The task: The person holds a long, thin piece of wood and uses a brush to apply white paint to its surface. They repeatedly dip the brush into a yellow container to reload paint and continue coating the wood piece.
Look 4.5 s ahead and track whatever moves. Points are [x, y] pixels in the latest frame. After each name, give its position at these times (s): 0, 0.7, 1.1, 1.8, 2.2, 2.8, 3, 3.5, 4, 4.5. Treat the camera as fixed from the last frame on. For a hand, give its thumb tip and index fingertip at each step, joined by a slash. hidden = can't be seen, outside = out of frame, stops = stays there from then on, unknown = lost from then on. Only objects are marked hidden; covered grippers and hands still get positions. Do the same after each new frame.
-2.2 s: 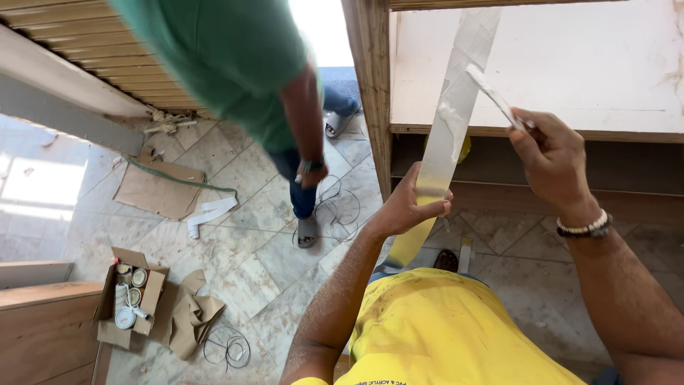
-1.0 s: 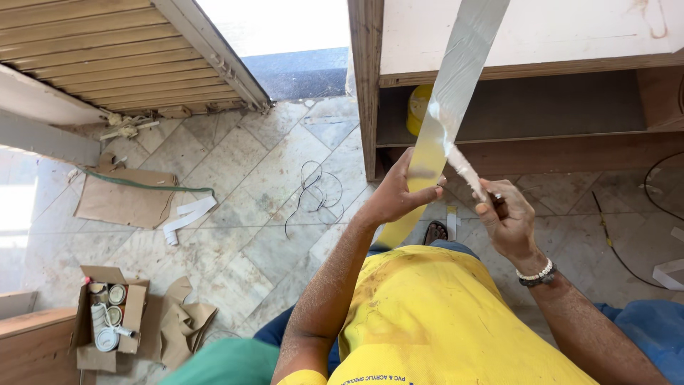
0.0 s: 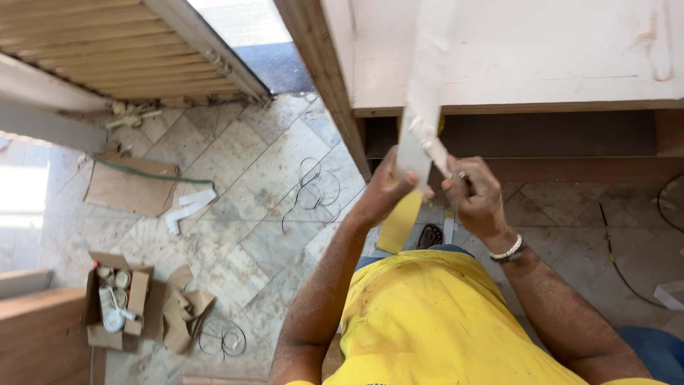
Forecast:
long thin laminate strip: [420, 124] [465, 112] [566, 227] [667, 247] [666, 285] [590, 275] [590, 265] [524, 181] [544, 159] [591, 136]
flat paint-covered spreader: [438, 156] [463, 184] [522, 287] [654, 306] [681, 325] [619, 298] [609, 291] [569, 202] [664, 64] [623, 53]
left hand: [413, 178]/[412, 151] [421, 179]/[443, 174] [418, 254]/[442, 250] [515, 288]/[515, 285] [571, 322]/[562, 311] [544, 291]/[526, 289] [512, 281]/[500, 276] [461, 241]/[457, 239] [543, 191]/[531, 189] [608, 174]/[578, 167]
right hand: [443, 179]/[448, 165] [425, 198]/[448, 185] [465, 258]/[488, 265] [585, 279]/[605, 281] [619, 299]/[638, 301] [570, 282]/[585, 290] [556, 276]/[574, 282] [520, 214]/[538, 212] [674, 102]/[653, 83] [660, 67]/[634, 65]

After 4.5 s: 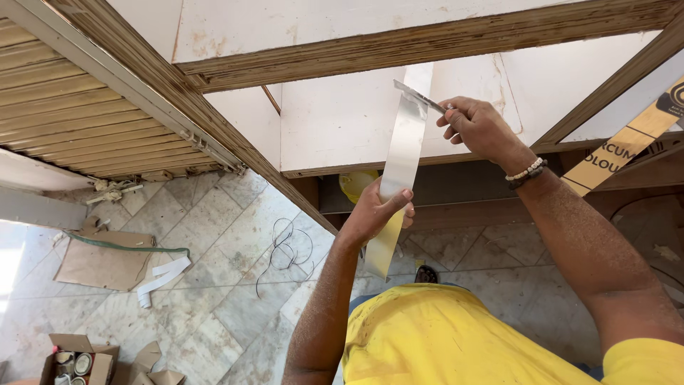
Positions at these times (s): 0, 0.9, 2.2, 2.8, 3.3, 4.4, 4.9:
long thin laminate strip: [402, 163] [395, 173] [405, 183] [396, 185] [393, 182] [379, 183] [363, 189]
flat paint-covered spreader: [425, 101] [469, 171] [416, 104] [437, 95] [404, 136] [402, 192] [391, 144]
left hand: [411, 191]/[406, 188] [409, 175]/[406, 174] [413, 236]/[419, 236] [407, 237]/[410, 234] [405, 248]/[409, 239] [384, 254]/[390, 242] [360, 263]/[371, 250]
right hand: [448, 110]/[439, 109] [482, 195]/[471, 177] [434, 125]/[429, 117] [456, 116]/[447, 108] [420, 160]/[417, 152] [410, 210]/[408, 199] [404, 164]/[400, 155]

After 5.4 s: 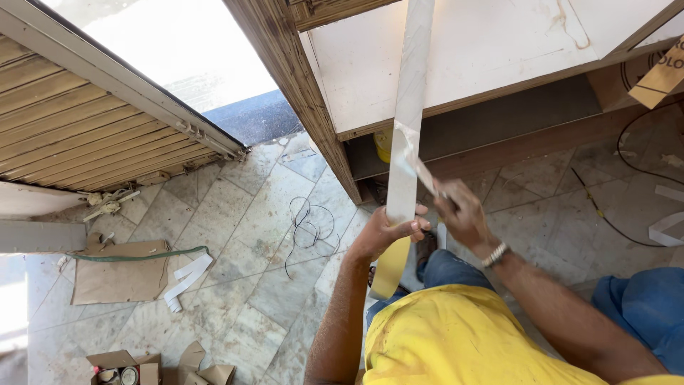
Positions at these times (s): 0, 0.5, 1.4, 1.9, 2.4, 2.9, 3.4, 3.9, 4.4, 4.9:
long thin laminate strip: [405, 152] [402, 162] [399, 173] [433, 191] [435, 191] [412, 184] [406, 189] [416, 213] [426, 209] [422, 213]
flat paint-covered spreader: [427, 180] [413, 135] [421, 139] [448, 156] [432, 164] [417, 172] [437, 173] [422, 193] [463, 141] [426, 189]
left hand: [418, 227]/[422, 213] [419, 249]/[418, 232] [422, 266]/[421, 247] [453, 236]/[457, 225] [453, 231]/[456, 222] [427, 268]/[427, 255] [419, 272]/[418, 262] [437, 269]/[435, 252] [444, 271]/[442, 254] [445, 264]/[442, 250]
right hand: [438, 197]/[436, 183] [435, 155]/[425, 145] [442, 161]/[433, 150] [448, 180]/[442, 167] [421, 191]/[416, 181] [437, 195]/[433, 183] [449, 198]/[441, 184] [433, 219]/[435, 204] [481, 163]/[474, 156] [444, 208]/[437, 195]

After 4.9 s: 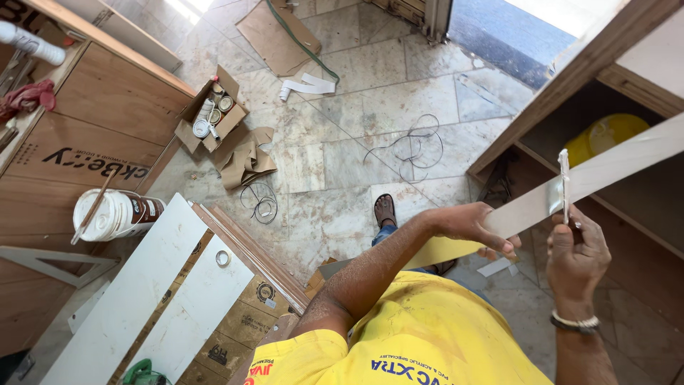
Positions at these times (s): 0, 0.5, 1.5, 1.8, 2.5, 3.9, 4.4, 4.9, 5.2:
long thin laminate strip: [540, 203] [549, 176] [542, 190] [573, 203] [595, 211] [589, 195] [550, 208] [564, 206] [584, 202]
flat paint-covered spreader: [564, 192] [544, 218] [596, 236] [664, 214] hidden [616, 233] [564, 239] [551, 262] [592, 285]
left hand: [509, 254]/[512, 246] [476, 246]/[480, 234] [478, 253]/[482, 236] [498, 275]/[492, 257] [508, 272]/[507, 250] [513, 258]/[514, 244] [497, 261]/[510, 244] [490, 264]/[506, 246] [491, 268]/[509, 251]
right hand: [558, 222]/[565, 207] [536, 243]/[545, 228] [598, 259]/[602, 250] [616, 194]/[623, 181] [624, 197]/[623, 185] [619, 268]/[607, 248] [559, 262]/[580, 248] [560, 258]/[535, 270] [600, 296]/[575, 286]

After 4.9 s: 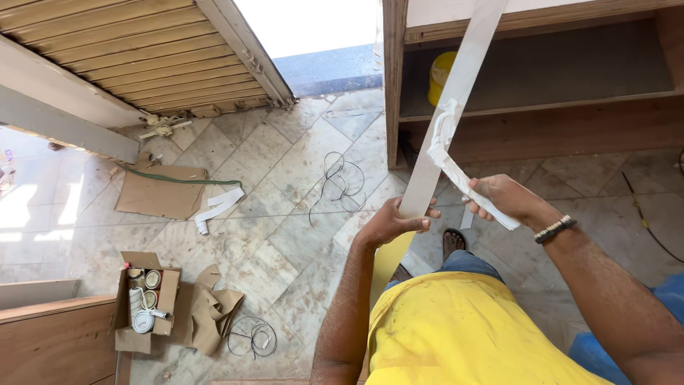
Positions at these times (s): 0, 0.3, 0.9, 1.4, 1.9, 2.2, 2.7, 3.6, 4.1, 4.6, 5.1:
long thin laminate strip: [436, 144] [443, 132] [462, 124] [461, 119] [449, 125] [453, 130] [432, 160] [430, 166] [432, 193] [440, 195] [440, 213]
flat paint-covered spreader: [470, 188] [503, 181] [503, 134] [495, 96] [448, 150] [475, 169] [435, 144] [448, 143] [450, 237] [462, 163] [460, 243]
left hand: [428, 223]/[431, 201] [430, 225]/[434, 203] [446, 247]/[443, 226] [442, 237]/[443, 216] [438, 240]/[439, 216] [432, 249]/[435, 224] [431, 240]/[433, 229] [423, 249]/[429, 239] [428, 266]/[433, 251] [441, 272]/[443, 251] [448, 282]/[445, 252]
right hand: [472, 181]/[467, 203] [513, 184]/[497, 191] [519, 133]/[499, 137] [503, 110]/[498, 98] [453, 173]/[454, 157] [485, 193]/[480, 179] [451, 158]/[446, 147] [457, 155]/[451, 146] [459, 251]/[458, 235] [472, 174]/[464, 165] [476, 259]/[471, 245]

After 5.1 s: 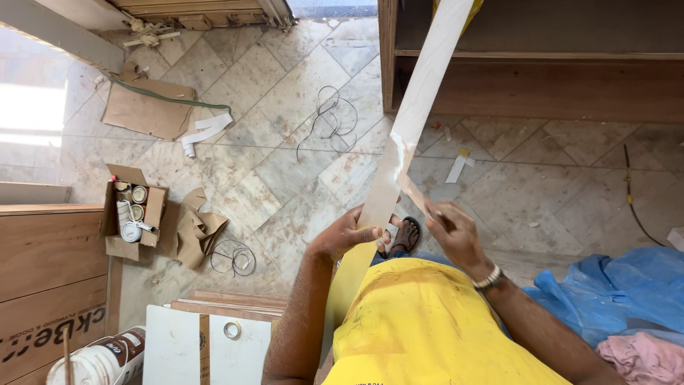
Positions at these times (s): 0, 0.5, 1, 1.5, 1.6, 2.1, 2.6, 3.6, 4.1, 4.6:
long thin laminate strip: [394, 166] [396, 173] [372, 182] [363, 155] [357, 155] [347, 160] [350, 156] [359, 149] [360, 151] [382, 144]
flat paint-covered spreader: [419, 200] [447, 121] [394, 192] [423, 106] [399, 118] [370, 208] [392, 123] [385, 164] [375, 228] [358, 181]
left hand: [383, 233]/[395, 206] [382, 239]/[394, 212] [360, 231]/[378, 207] [331, 237]/[356, 215] [330, 237]/[354, 214] [325, 227]/[348, 207] [325, 242]/[347, 218] [334, 252]/[345, 229] [333, 247]/[344, 233] [341, 250]/[351, 237]
right hand: [430, 218]/[430, 203] [452, 137]/[449, 126] [399, 214]/[404, 204] [425, 124]/[426, 114] [407, 132]/[408, 123] [377, 229]/[381, 212] [400, 143]/[401, 135] [389, 174]/[389, 165] [389, 244]/[387, 228] [386, 194]/[382, 177]

